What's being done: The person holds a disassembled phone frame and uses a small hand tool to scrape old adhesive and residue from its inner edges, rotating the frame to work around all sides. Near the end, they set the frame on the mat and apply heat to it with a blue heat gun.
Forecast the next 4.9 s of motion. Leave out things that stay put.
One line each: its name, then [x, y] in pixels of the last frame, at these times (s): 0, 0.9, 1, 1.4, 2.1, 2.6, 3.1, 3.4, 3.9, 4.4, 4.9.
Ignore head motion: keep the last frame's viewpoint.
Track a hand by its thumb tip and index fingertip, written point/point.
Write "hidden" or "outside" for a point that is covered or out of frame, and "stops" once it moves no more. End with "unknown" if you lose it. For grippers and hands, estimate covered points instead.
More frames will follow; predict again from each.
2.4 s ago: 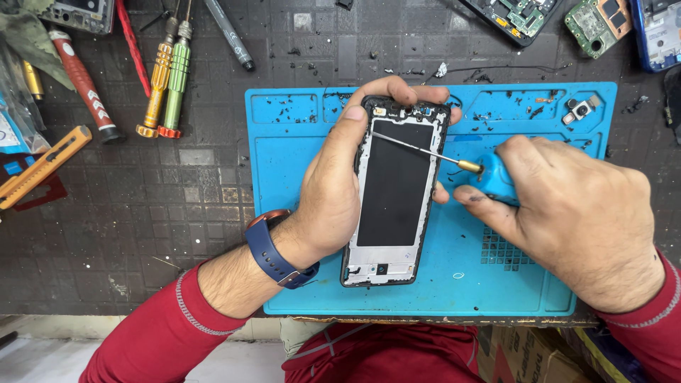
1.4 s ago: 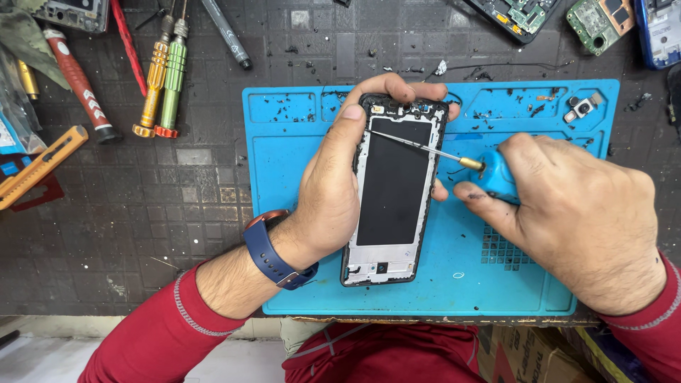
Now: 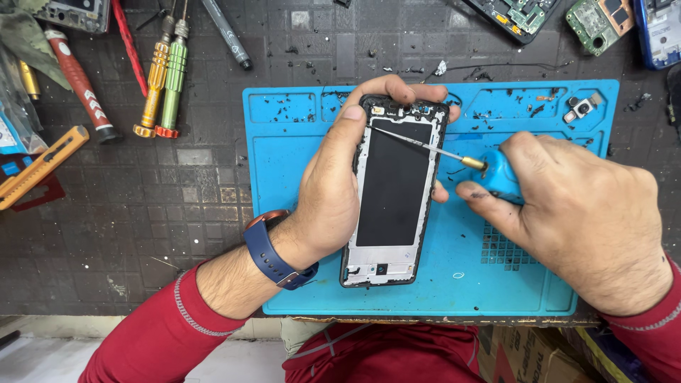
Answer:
disassembled phone frame: [394, 190] [392, 191] [392, 192] [394, 193] [395, 194] [395, 195] [399, 200] [399, 200] [401, 204] [396, 198] [393, 194]
blue rotary glue remover tool: [496, 173] [495, 173] [496, 173] [496, 173] [496, 172] [495, 173] [499, 170] [495, 175] [499, 173] [509, 172] [524, 169]
left hand: [352, 100]/[408, 104] [354, 105]/[408, 105] [354, 103]/[408, 104] [357, 105]/[410, 106] [351, 102]/[413, 108] [345, 100]/[413, 107] [349, 105]/[416, 115] [348, 109]/[424, 106] [357, 120]/[428, 116] [374, 130]/[421, 98] [390, 155]/[417, 78]
right hand: [463, 191]/[530, 175] [464, 192]/[527, 172] [464, 190]/[528, 171] [464, 191]/[531, 175] [463, 189]/[532, 175] [462, 189]/[530, 175] [462, 188]/[530, 171] [459, 192]/[517, 163] [463, 187]/[523, 170] [468, 183]/[526, 159] [481, 173]/[533, 151]

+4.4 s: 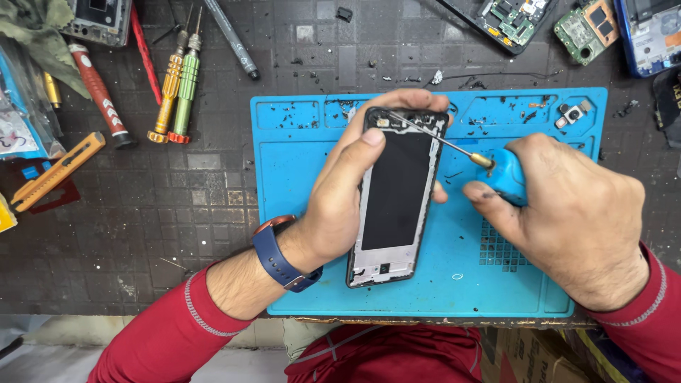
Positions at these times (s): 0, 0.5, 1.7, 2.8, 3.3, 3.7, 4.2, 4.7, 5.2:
disassembled phone frame: [396, 197] [393, 193] [434, 181] [402, 215] [399, 208] [398, 210] [391, 221] stops
blue rotary glue remover tool: [503, 173] [518, 170] [528, 182] [482, 209] [482, 202] [478, 206] [482, 205] stops
left hand: [375, 132]/[419, 103] [389, 155]/[415, 84] [379, 146]/[430, 112] [328, 113]/[436, 135] [338, 110]/[432, 134] [327, 112]/[432, 139] [316, 121]/[449, 126] [321, 125]/[438, 142] [321, 126]/[438, 146]
right hand: [465, 184]/[520, 161] [477, 175]/[526, 154] [491, 216]/[497, 203] [455, 220]/[496, 195] [461, 218]/[500, 192] [452, 221]/[500, 196] [456, 218]/[497, 194] [455, 218]/[500, 192] [457, 216]/[499, 189]

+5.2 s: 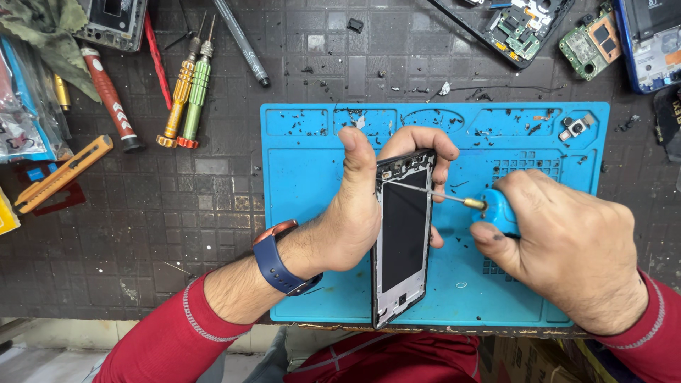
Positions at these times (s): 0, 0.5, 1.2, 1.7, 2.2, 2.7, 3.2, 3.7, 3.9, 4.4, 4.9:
disassembled phone frame: [403, 234] [403, 235] [402, 235] [403, 237] [405, 236] [404, 235] [417, 190] [435, 194] [460, 190] [461, 194] [438, 207]
blue rotary glue remover tool: [497, 211] [498, 211] [495, 212] [497, 212] [498, 211] [500, 211] [504, 224] [563, 210] [584, 187] [541, 225] [492, 230]
left hand: [339, 133]/[451, 155] [339, 138]/[449, 158] [335, 133]/[449, 158] [338, 135]/[448, 161] [343, 141]/[449, 163] [340, 137]/[447, 160] [339, 131]/[398, 103] [351, 158]/[399, 110] [408, 164]/[451, 137] [396, 122]/[451, 161] [386, 98]/[427, 190]
right hand: [468, 225]/[511, 198] [470, 225]/[509, 195] [469, 228]/[509, 198] [469, 226]/[511, 201] [467, 223]/[509, 197] [464, 222]/[511, 194] [464, 231]/[508, 198] [503, 196]/[534, 186] [536, 191]/[566, 173] [492, 235]/[548, 190] [465, 245]/[507, 208]

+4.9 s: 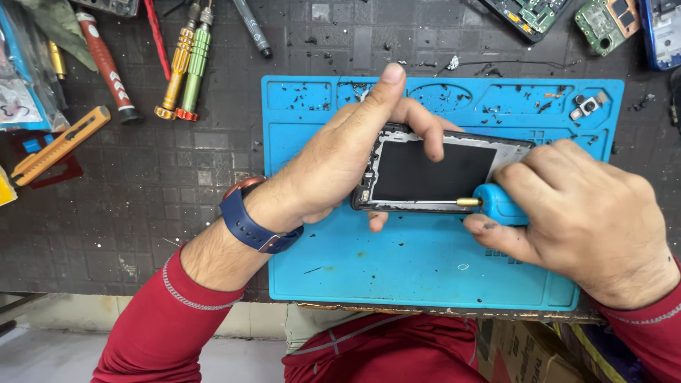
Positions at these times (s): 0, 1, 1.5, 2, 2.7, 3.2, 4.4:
blue rotary glue remover tool: [495, 204] [486, 208] [482, 216] stops
left hand: [390, 52]/[430, 158] [385, 50]/[417, 155] [367, 51]/[424, 157] [361, 51]/[414, 155] [355, 49]/[410, 152] [357, 47]/[409, 148] [354, 42]/[404, 149]
right hand: [467, 219]/[511, 181] [462, 225]/[504, 189] [455, 232]/[504, 202] [454, 232]/[500, 201] stops

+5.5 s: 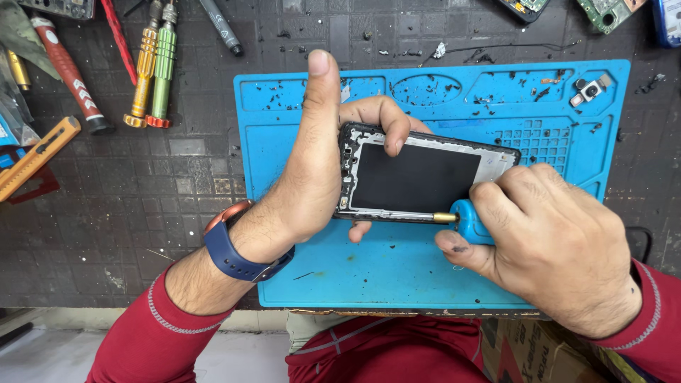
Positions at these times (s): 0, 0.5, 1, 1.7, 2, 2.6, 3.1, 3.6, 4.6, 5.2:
disassembled phone frame: [424, 177] [423, 178] [423, 179] [424, 176] [424, 177] [430, 153] [373, 150] [386, 163] [398, 163] [399, 170]
blue rotary glue remover tool: [468, 221] [468, 223] [467, 222] [470, 217] [470, 218] [551, 196] [602, 142] [562, 198] [543, 224] [540, 229]
left hand: [303, 36]/[389, 155] [299, 43]/[382, 156] [295, 43]/[380, 153] [297, 45]/[377, 150] [295, 45]/[376, 153] [393, 151]/[417, 100] [383, 84]/[403, 50] [400, 216]/[390, 83] [409, 198]/[395, 104] [413, 200]/[395, 105]
right hand: [435, 237]/[487, 201] [437, 238]/[487, 208] [436, 235]/[487, 208] [440, 233]/[491, 204] [441, 235]/[492, 205] [509, 192]/[554, 168] [608, 131]/[590, 127] [542, 195]/[585, 200] [525, 216]/[574, 234] [517, 222]/[572, 241]

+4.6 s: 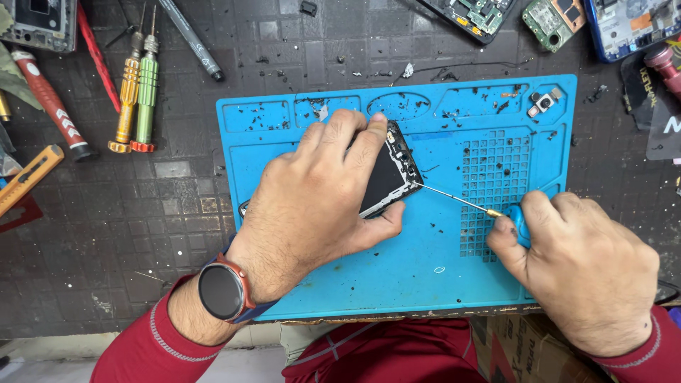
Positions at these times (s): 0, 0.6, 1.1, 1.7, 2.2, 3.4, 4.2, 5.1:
right hand: [501, 217]/[544, 232] [493, 223]/[543, 238] [490, 218]/[542, 237] [489, 219]/[540, 238] [484, 222]/[536, 235] [484, 211]/[533, 230] stops

